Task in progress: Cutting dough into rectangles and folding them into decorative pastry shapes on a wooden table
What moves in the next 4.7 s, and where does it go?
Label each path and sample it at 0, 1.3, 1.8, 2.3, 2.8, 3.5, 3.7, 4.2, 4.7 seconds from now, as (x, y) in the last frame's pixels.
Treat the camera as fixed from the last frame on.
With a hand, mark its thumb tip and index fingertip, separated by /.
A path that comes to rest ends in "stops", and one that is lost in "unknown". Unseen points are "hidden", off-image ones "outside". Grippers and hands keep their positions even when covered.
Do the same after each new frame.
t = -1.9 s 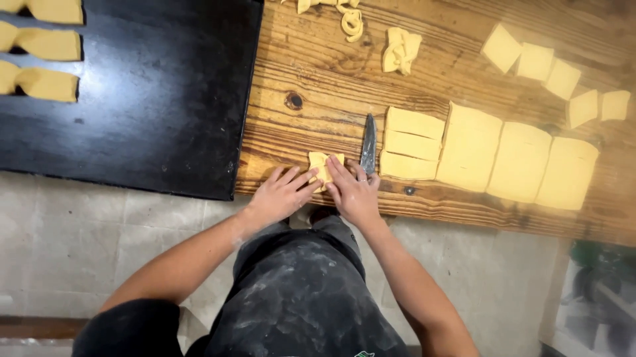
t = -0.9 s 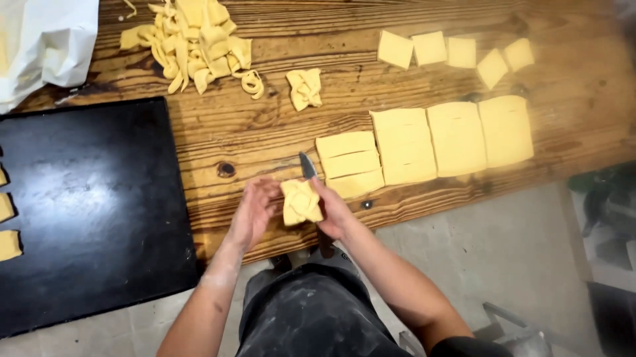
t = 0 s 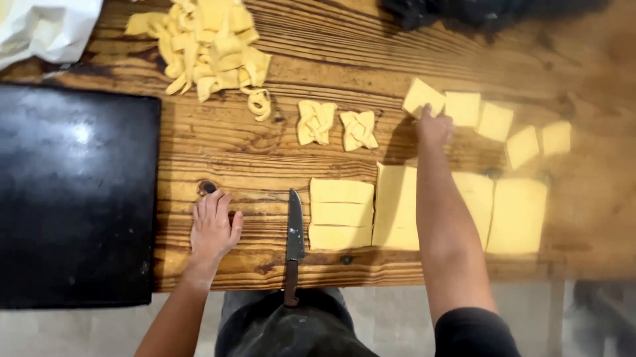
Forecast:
yellow dough square: (423, 98) (208, 213) (217, 209) (215, 219) (188, 233) (200, 239) (201, 228) (199, 227) (204, 232)
kitchen knife with dark handle: (294, 246) (286, 259) (212, 253) (228, 265) (201, 266) (227, 281) (222, 275) (204, 264) (226, 280)
left hand: (241, 214)/(230, 197) (203, 203)/(200, 179) (218, 212)/(216, 189) (215, 218)/(211, 205) (184, 236)/(175, 212) (205, 245)/(200, 229) (201, 238)/(193, 211) (193, 230)/(193, 203) (205, 238)/(196, 219)
right hand: (428, 106)/(440, 120) (286, 273)/(294, 259) (235, 269)/(230, 236) (247, 288)/(247, 250) (230, 286)/(222, 255) (250, 301)/(248, 264) (243, 294)/(245, 260) (236, 281)/(225, 251) (247, 298)/(252, 263)

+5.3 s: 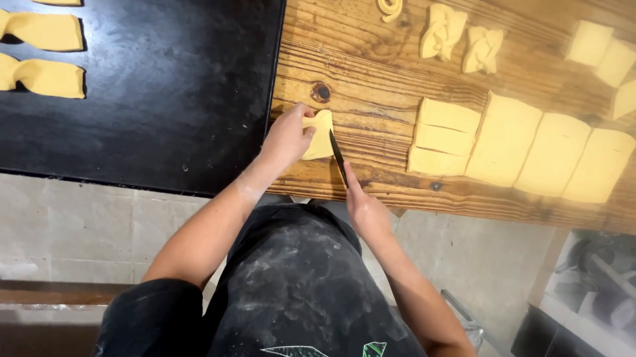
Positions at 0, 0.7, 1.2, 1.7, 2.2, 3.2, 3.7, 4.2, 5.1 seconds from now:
yellow dough square: (317, 135) (342, 151) (327, 141) (323, 137) (322, 136) (337, 142) (337, 150) (337, 145) (329, 140)
kitchen knife with dark handle: (342, 171) (380, 155) (378, 160) stops
left hand: (314, 130)/(312, 118) (346, 145)/(349, 135) (320, 142)/(314, 134) (310, 146)/(309, 136) (312, 138)/(318, 131) (326, 147)/(323, 132) (321, 151)/(328, 133) (316, 153)/(325, 154) (311, 147)/(316, 143)
right hand: (349, 194)/(344, 163) (382, 184)/(383, 158) (316, 175)/(333, 148) (317, 149)/(324, 141) (310, 151)/(318, 146) (344, 158)/(338, 150) (329, 163)/(334, 155) (330, 163)/(334, 155) unknown

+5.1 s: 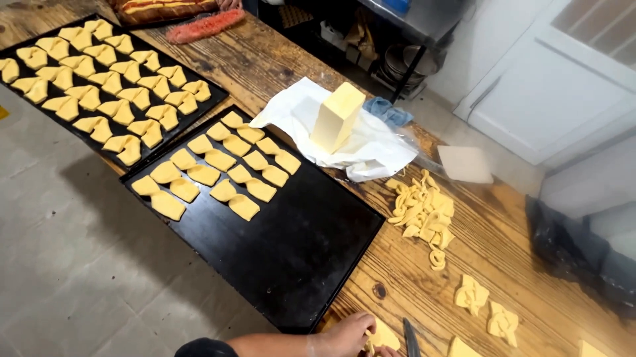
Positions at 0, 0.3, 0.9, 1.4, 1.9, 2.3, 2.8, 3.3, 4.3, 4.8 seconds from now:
yellow dough square: (382, 336) (382, 339) (384, 342) (381, 338) (385, 345) (385, 347) (384, 352) outside outside outside
left hand: (365, 336)/(371, 334) (370, 336)/(374, 331) (371, 339)/(374, 338) (363, 337)/(370, 331) (367, 346)/(373, 340) (378, 344)/(379, 341) (385, 351)/(392, 339) (382, 350)/(390, 339) outside outside/(392, 343)

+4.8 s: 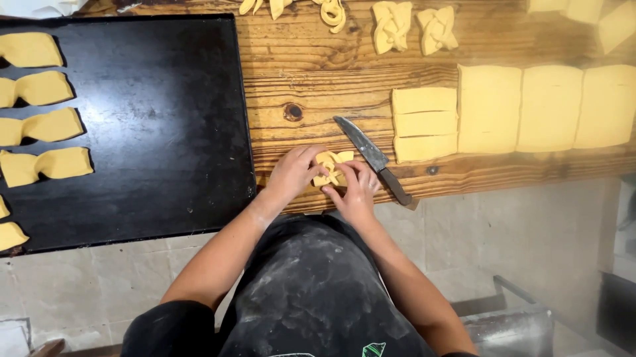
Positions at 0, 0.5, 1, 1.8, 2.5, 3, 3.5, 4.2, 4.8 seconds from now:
yellow dough square: (332, 168) (340, 167) (342, 167) (341, 167) (340, 166) (339, 168) (341, 166) (343, 172) (337, 115)
left hand: (325, 169)/(326, 149) (329, 175)/(329, 162) (332, 173)/(333, 163) (333, 174)/(332, 161) (332, 166)/(338, 159) (332, 169)/(333, 167) (320, 184)/(339, 173) (337, 177)/(336, 164) (299, 99)/(299, 94)
right hand: (323, 189)/(336, 167) (343, 183)/(345, 173) (337, 180)/(345, 177) (336, 179)/(343, 173) (337, 174)/(339, 167) (332, 176)/(345, 178) (356, 194)/(346, 178) (357, 188)/(366, 171) (343, 107)/(343, 107)

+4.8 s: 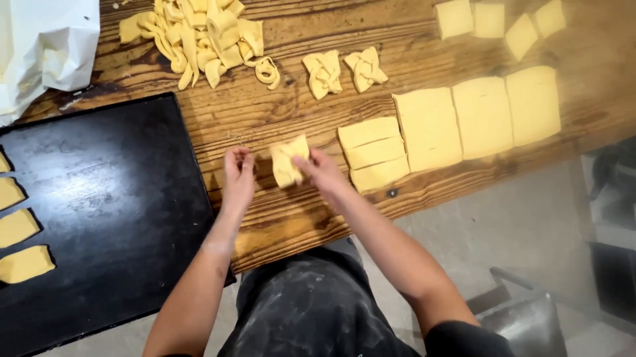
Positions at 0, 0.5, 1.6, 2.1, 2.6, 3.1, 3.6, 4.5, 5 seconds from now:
yellow dough square: (289, 162) (284, 96) stops
yellow dough square: (454, 19) (454, 19) (425, 50) (268, 207) (257, 203) (273, 194) (274, 194) (282, 212) (276, 190)
kitchen knife with dark handle: (334, 194) (334, 194) (334, 194) (328, 191) (340, 196) (306, 220) (298, 221) (328, 225) (309, 210)
left hand: (248, 156)/(248, 151) (261, 157)/(246, 142) (259, 157)/(249, 143) (248, 190)/(251, 184) (243, 211)/(217, 194) (269, 200)/(255, 176) (268, 199)/(258, 178) (273, 216)/(266, 201) (259, 195)/(253, 174)
right hand: (289, 158)/(291, 156) (436, 49)/(441, 39) (423, 67)/(429, 50) (332, 214)/(338, 191) (339, 220)/(340, 207) (310, 243)/(302, 213) (303, 245)/(292, 215) (326, 253)/(322, 220) (313, 234)/(298, 208)

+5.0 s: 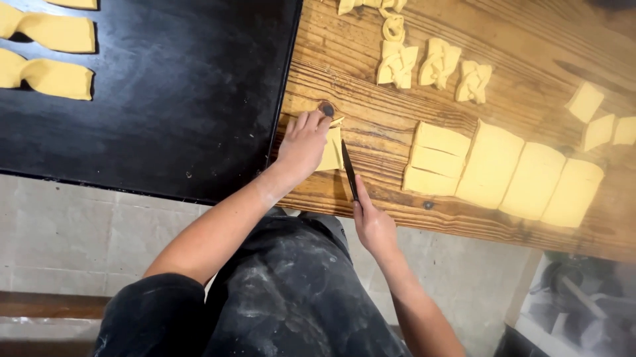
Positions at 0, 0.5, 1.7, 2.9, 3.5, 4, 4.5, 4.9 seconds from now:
yellow dough square: (329, 148) (331, 151) (330, 143) (305, 136) (305, 136) (305, 136) (305, 136) hidden
kitchen knife with dark handle: (352, 182) (351, 190) (379, 172) (381, 179) stops
smartphone: hidden hidden hidden hidden (490, 348) outside (557, 347) (578, 316)
left hand: (324, 143)/(330, 121) (325, 138)/(325, 118) (324, 117)/(331, 131) (293, 251)/(293, 246) (318, 256)/(318, 253) (346, 258)/(346, 254) (368, 265)/(368, 261) (383, 251)/(378, 249)
right hand: (356, 205)/(356, 175) (362, 215)/(353, 184) (373, 201)/(382, 177) (375, 286)/(373, 284) outside/(497, 343) outside/(518, 328) (572, 353)/(554, 325) (592, 316)/(575, 302)

